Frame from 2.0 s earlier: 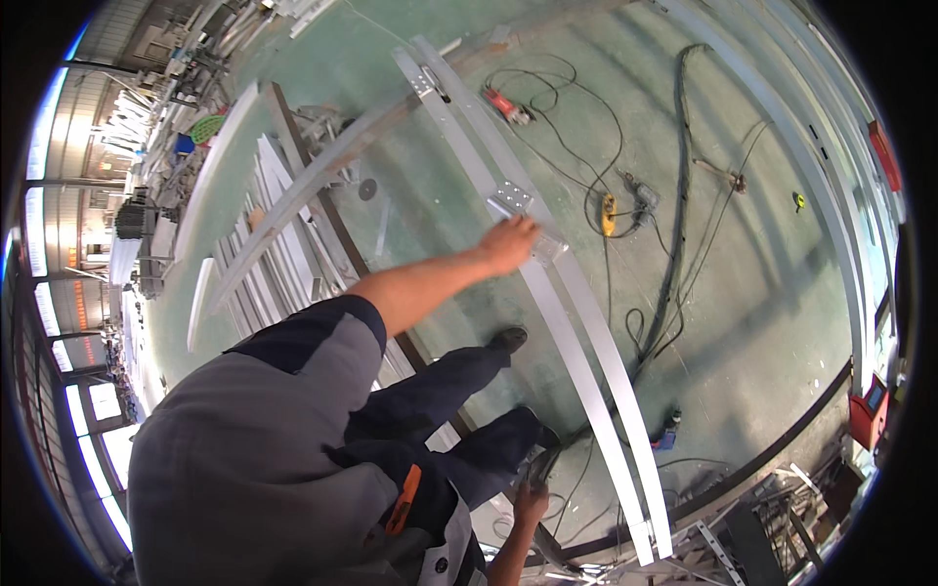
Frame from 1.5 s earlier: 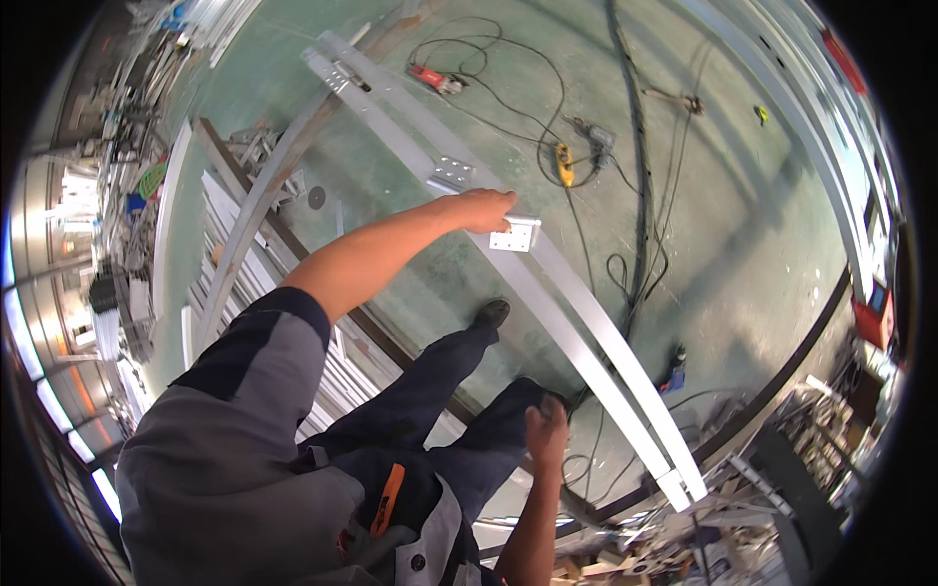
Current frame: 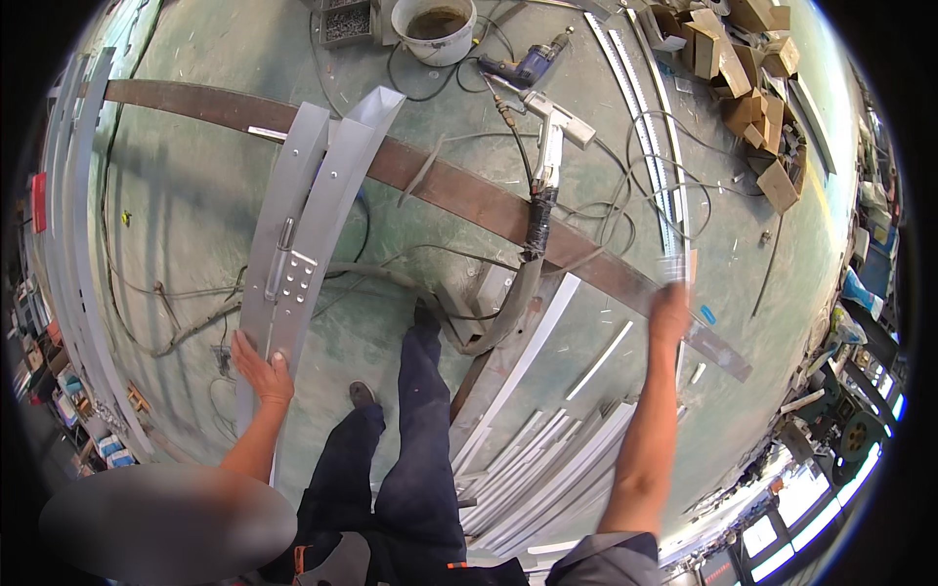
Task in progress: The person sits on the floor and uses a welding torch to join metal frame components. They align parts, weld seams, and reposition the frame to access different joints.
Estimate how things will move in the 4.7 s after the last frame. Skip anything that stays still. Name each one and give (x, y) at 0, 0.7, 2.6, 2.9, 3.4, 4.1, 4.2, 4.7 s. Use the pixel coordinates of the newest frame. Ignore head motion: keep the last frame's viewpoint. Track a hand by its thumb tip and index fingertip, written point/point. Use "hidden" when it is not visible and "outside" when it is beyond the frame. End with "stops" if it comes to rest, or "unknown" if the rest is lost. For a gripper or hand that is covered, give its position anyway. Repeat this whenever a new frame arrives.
perforated steel hinge leaf: (673, 270) (556, 227) (282, 192) (279, 195) (265, 223) (270, 209) stops
long aluminium tube with mitred ends: (278, 366) (278, 366) (278, 366) (278, 366) (278, 366) (295, 374) (301, 376) (319, 392)
long aluminium tube with square ends: (251, 344) (251, 344) (311, 328) (321, 322) (328, 317) (326, 330) (324, 331) (324, 346)
left hand: (274, 356)/(232, 337) (292, 353)/(247, 336) (302, 257)/(298, 241) (299, 254)/(296, 239) (292, 249)/(292, 236) (306, 214)/(307, 201) (307, 216)/(308, 201) (303, 221)/(309, 207)
right hand: (659, 281)/(665, 282) (589, 267)/(575, 259) (342, 166)/(349, 141) (340, 169)/(343, 146) (329, 194)/(328, 166) (348, 238)/(371, 232) (338, 243)/(362, 230) (320, 250)/(352, 233)

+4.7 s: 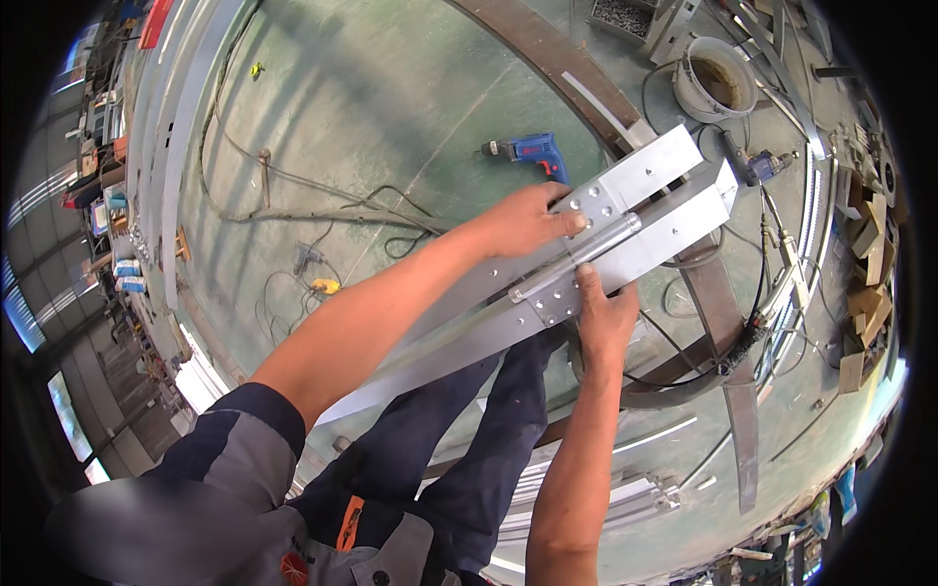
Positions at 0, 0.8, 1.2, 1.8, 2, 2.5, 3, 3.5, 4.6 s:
perforated steel hinge leaf: hidden (284, 414) (284, 414) (289, 414) (294, 418) (274, 440) (263, 422) stops
long aluminium tube with mitred ends: (432, 359) (359, 373) (359, 373) (359, 373) (359, 373) (359, 373) (359, 373) (359, 373) (316, 409)
long aluminium tube with square ends: (444, 306) (394, 311) (394, 311) (394, 311) (394, 311) (394, 311) (394, 311) (394, 311) (318, 362)
left hand: (586, 223)/(573, 199) (555, 265)/(522, 221) (373, 394)/(356, 392) (317, 399)/(327, 409) (322, 396)/(330, 403) (295, 425)/(304, 422) (281, 422)/(284, 421) (281, 426)/(269, 425) (261, 413)/(264, 417)
right hand: (582, 263)/(607, 257) (648, 310)/(653, 305) (594, 351)/(600, 340) (375, 413)/(380, 396) (331, 399)/(334, 381) (298, 419)/(302, 415) (271, 400)/(275, 398) stops

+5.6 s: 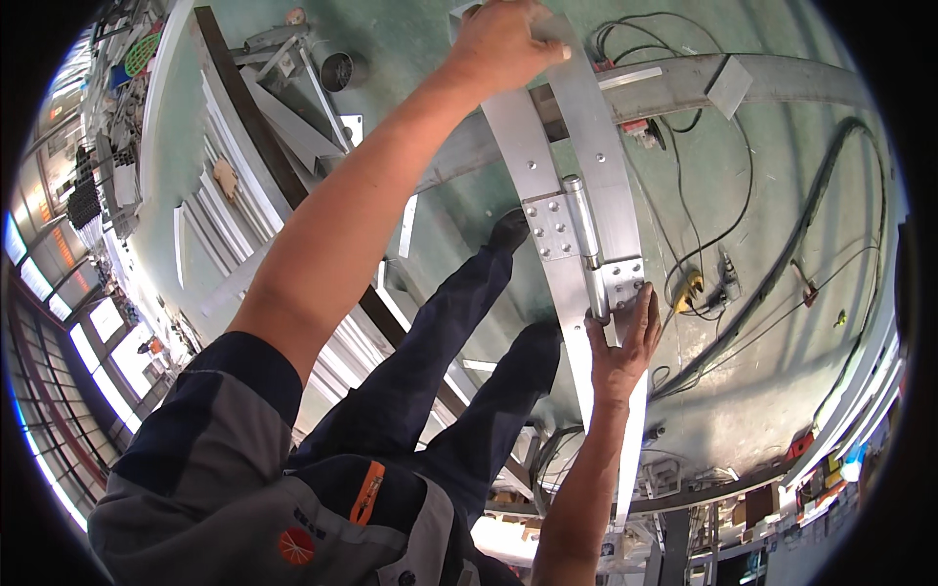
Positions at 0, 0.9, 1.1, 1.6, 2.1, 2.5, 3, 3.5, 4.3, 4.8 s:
small flat metal plate: (728, 86) (728, 86) (728, 86) (728, 86) (728, 86) (728, 86) (728, 86) (719, 46) (549, 53) (551, 56)
long aluminium tube with mitred ends: (585, 378) (585, 377) (585, 378) (586, 381) (585, 382) (586, 379) (583, 398) stops
long aluminium tube with square ends: (638, 410) (641, 404) (641, 405) (643, 406) (640, 406) (642, 394) (628, 392) stops
left hand: (564, 51)/(539, 31) (562, 47)/(540, 24) (562, 47)/(540, 25) (569, 46)/(545, 23) (555, 41)/(538, 27) (553, 43)/(544, 27) (449, 91)/(440, 62) (472, 116)/(448, 77) (507, 91)/(487, 62) (516, 97)/(475, 45)
right hand: (590, 320)/(648, 285) (591, 300)/(651, 266) (590, 304)/(650, 264) (593, 306)/(644, 260) (593, 306)/(641, 260) (592, 309)/(640, 264) (722, 122)/(735, 135) (727, 69)/(723, 59) (592, 53)/(565, 32) (598, 54)/(561, 26)

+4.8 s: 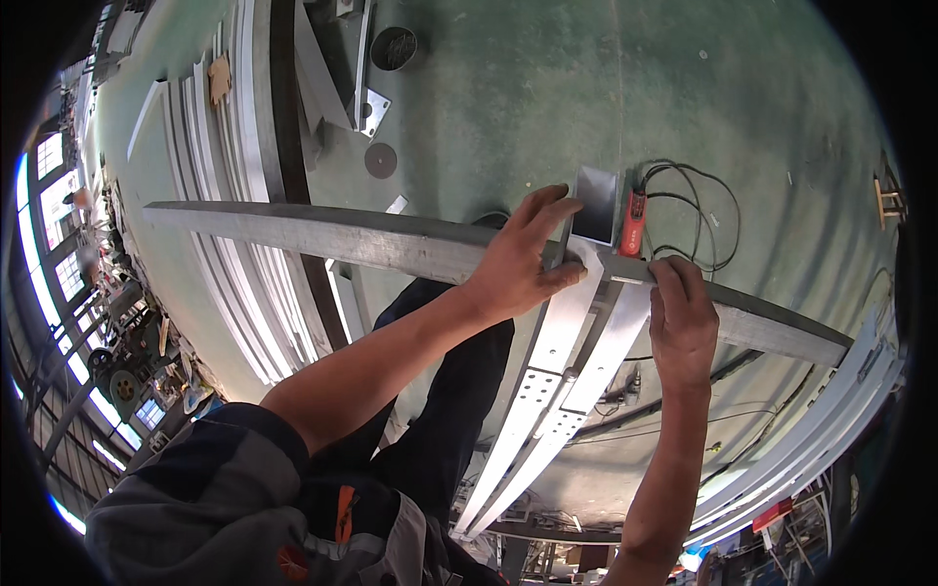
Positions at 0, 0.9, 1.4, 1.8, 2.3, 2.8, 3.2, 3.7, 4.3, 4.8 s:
small flat metal plate: (627, 268) (609, 150) (632, 117) (618, 155) (651, 117) (646, 270) (634, 263) (671, 402) (489, 454) (416, 438)
long aluminium tube with mitred ends: (494, 469) (498, 465) (496, 466) (496, 465) (496, 462) (496, 467) (493, 470) (500, 456) (467, 492) (467, 492)
left hand: (575, 273)/(577, 202) (594, 300)/(571, 245) (594, 300)/(573, 245) (593, 302)/(574, 249) (593, 302)/(571, 246) (593, 302)/(571, 238) (590, 298)/(568, 234) (553, 278)/(549, 220) (541, 271)/(528, 256) (411, 323)/(426, 298)
right hand: (658, 287)/(656, 258) (626, 132)/(619, 112) (644, 131)/(642, 99) (639, 145)/(634, 114) (668, 147)/(668, 127) (676, 287)/(666, 255) (666, 287)/(655, 255) (661, 425)/(672, 409) (483, 461)/(481, 451) (404, 447)/(403, 434)

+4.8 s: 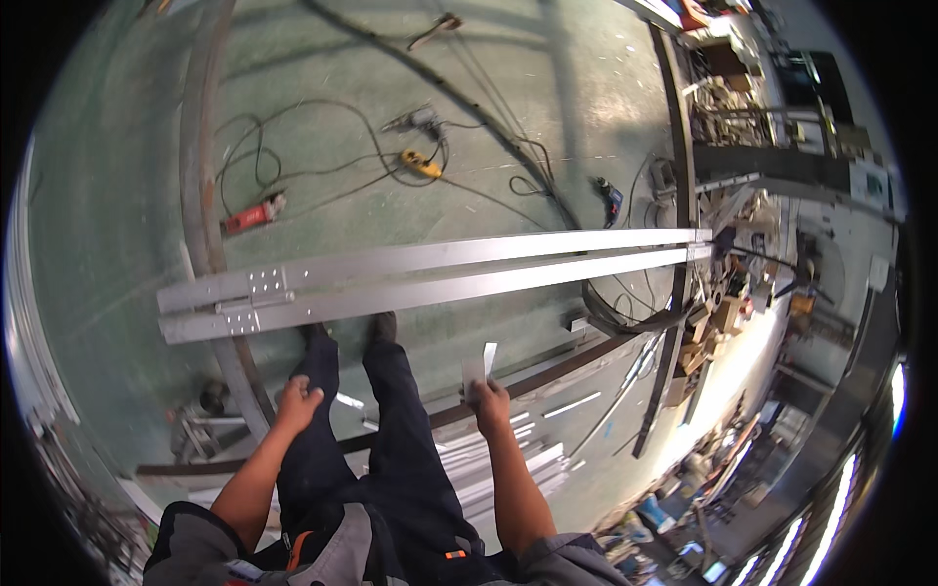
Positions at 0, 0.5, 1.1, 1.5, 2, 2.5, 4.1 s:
small flat metal plate: (479, 366) (486, 442) (598, 411) (659, 363) (695, 288) (681, 284) (682, 282)
long aluminium tube with square ends: (466, 251) (466, 251) (466, 251) (466, 251) (466, 251) (681, 251) (682, 251)
left hand: (317, 388)/(305, 375) (374, 374)/(361, 349) (596, 317)/(592, 297) (663, 266)/(663, 249) (683, 252)/(677, 235) (693, 254)/(673, 247) (692, 253)/(673, 233)
right hand: (478, 385)/(472, 382) (486, 443)/(480, 441) (597, 412)/(592, 407) (657, 363)/(652, 363) (696, 291)/(692, 289) (681, 282)/(674, 278) (683, 277)/(675, 274)

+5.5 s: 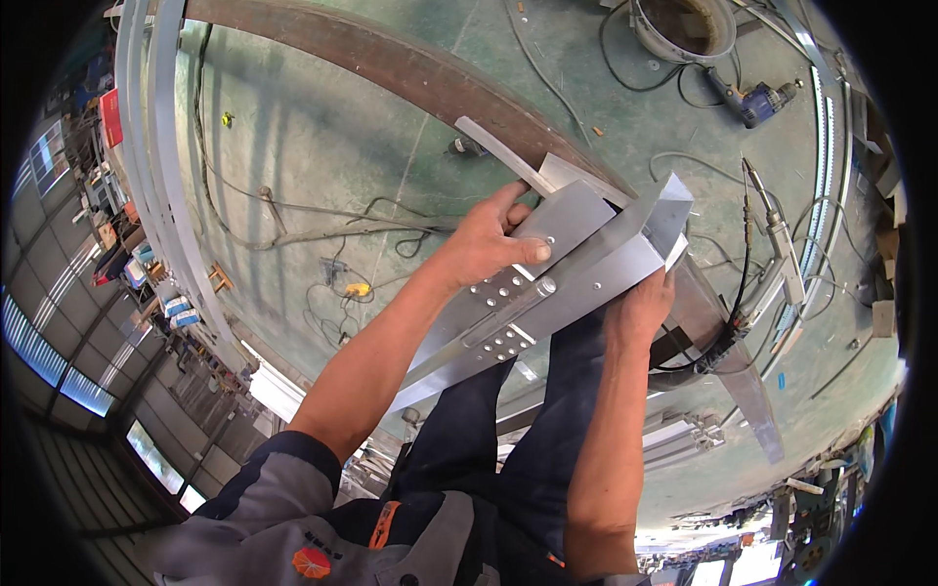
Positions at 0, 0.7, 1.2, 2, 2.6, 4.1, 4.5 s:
small flat metal plate: (674, 253) (669, 229) (626, 205) (611, 207) (611, 211) (607, 203) (614, 207)
long aluminium tube with square ends: (437, 340) (460, 327) (415, 365) stops
left hand: (552, 255)/(537, 184) (558, 248)/(528, 187) (587, 193)/(609, 179) (574, 195)/(601, 187) (575, 203)/(596, 193) (562, 197)/(596, 187) (569, 195)/(599, 189)
right hand: (657, 247)/(649, 233) (678, 249)/(683, 225) (628, 231)/(633, 195) (562, 264)/(601, 248) stops

